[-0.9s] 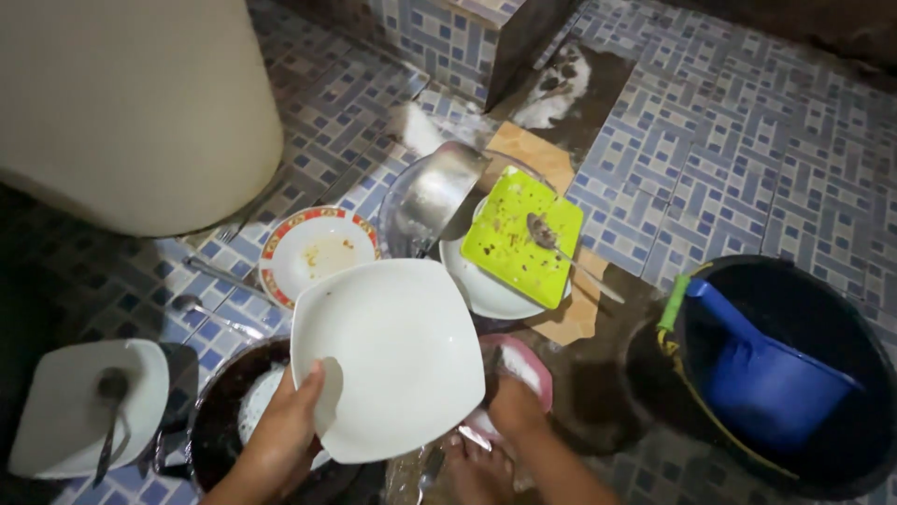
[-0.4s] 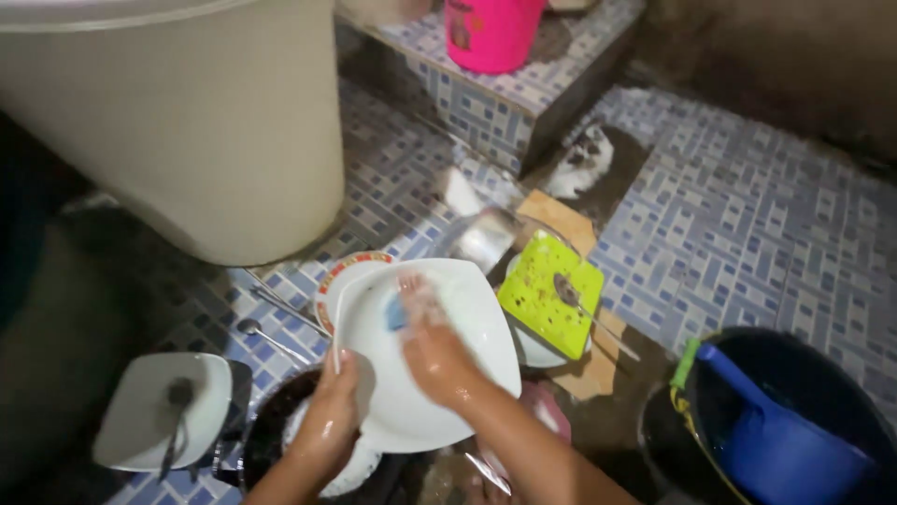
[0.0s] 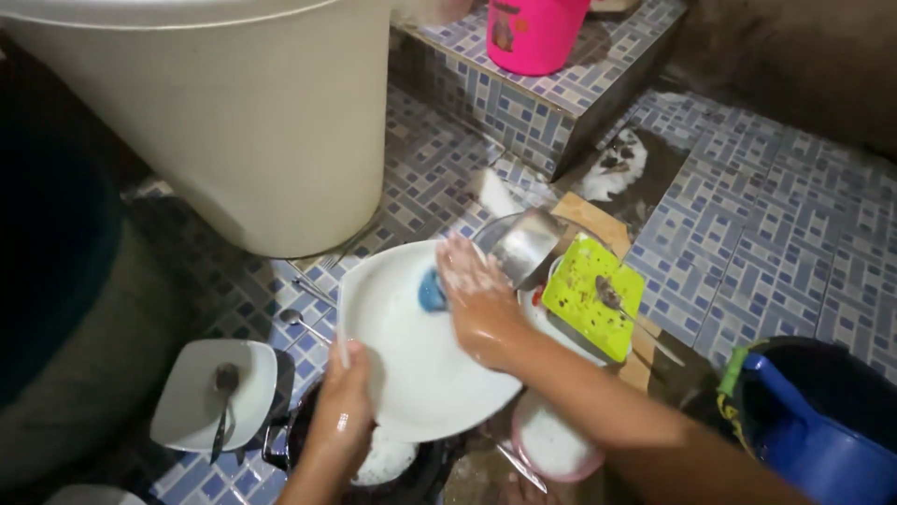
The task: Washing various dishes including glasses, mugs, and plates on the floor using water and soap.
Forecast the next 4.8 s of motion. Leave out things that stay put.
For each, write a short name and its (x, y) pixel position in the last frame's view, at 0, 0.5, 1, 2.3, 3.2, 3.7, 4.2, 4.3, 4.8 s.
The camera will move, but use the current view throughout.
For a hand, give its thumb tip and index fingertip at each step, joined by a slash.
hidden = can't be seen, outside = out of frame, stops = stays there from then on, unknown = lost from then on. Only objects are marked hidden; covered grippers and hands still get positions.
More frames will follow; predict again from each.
white square plate: (428, 342) (453, 355) (432, 351) (374, 333) (427, 372) (413, 373) (197, 493) (245, 469) (300, 374)
blue sponge: (436, 290) (421, 296) (377, 362) (403, 339) (489, 303) (347, 393) (423, 416) (409, 424) (403, 442)
left hand: (356, 350)/(366, 335) (386, 352)/(386, 336) (354, 353)/(364, 340) (298, 339)/(323, 318) (360, 390)/(348, 338) (337, 385)/(342, 364) outside outside (285, 454)/(303, 449)
right hand: (462, 321)/(443, 263) (414, 322)/(420, 274) (383, 401)/(376, 320) (421, 348)/(410, 308) (487, 333)/(477, 324) (370, 426)/(372, 370) (432, 408)/(407, 399) (407, 412)/(389, 395) (387, 366)/(392, 375)

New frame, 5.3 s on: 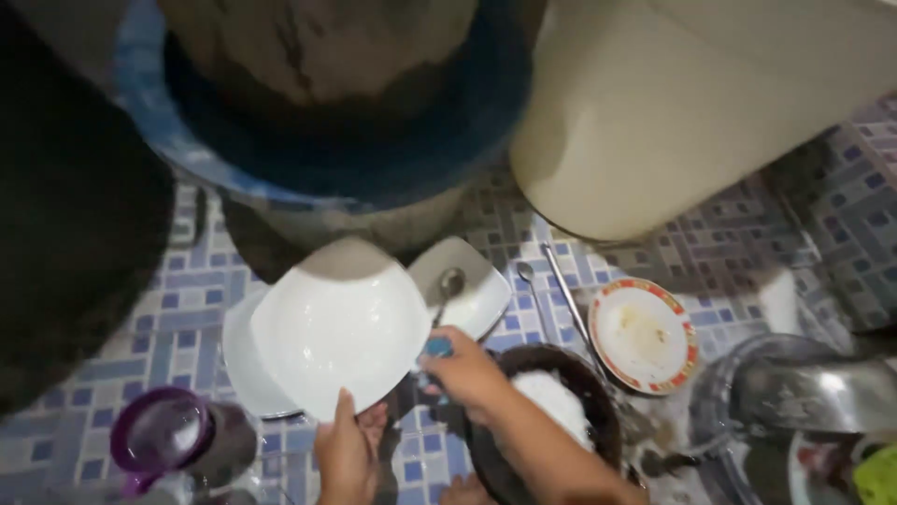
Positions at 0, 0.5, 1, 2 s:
white square plate: (341, 330) (296, 328) (296, 328) hidden
blue sponge: (436, 359) (391, 370) (704, 491) hidden
left hand: (341, 397)/(355, 395) (360, 382)/(381, 383) outside outside
right hand: (419, 361)/(420, 347) (381, 379)/(382, 351) outside/(688, 470) outside

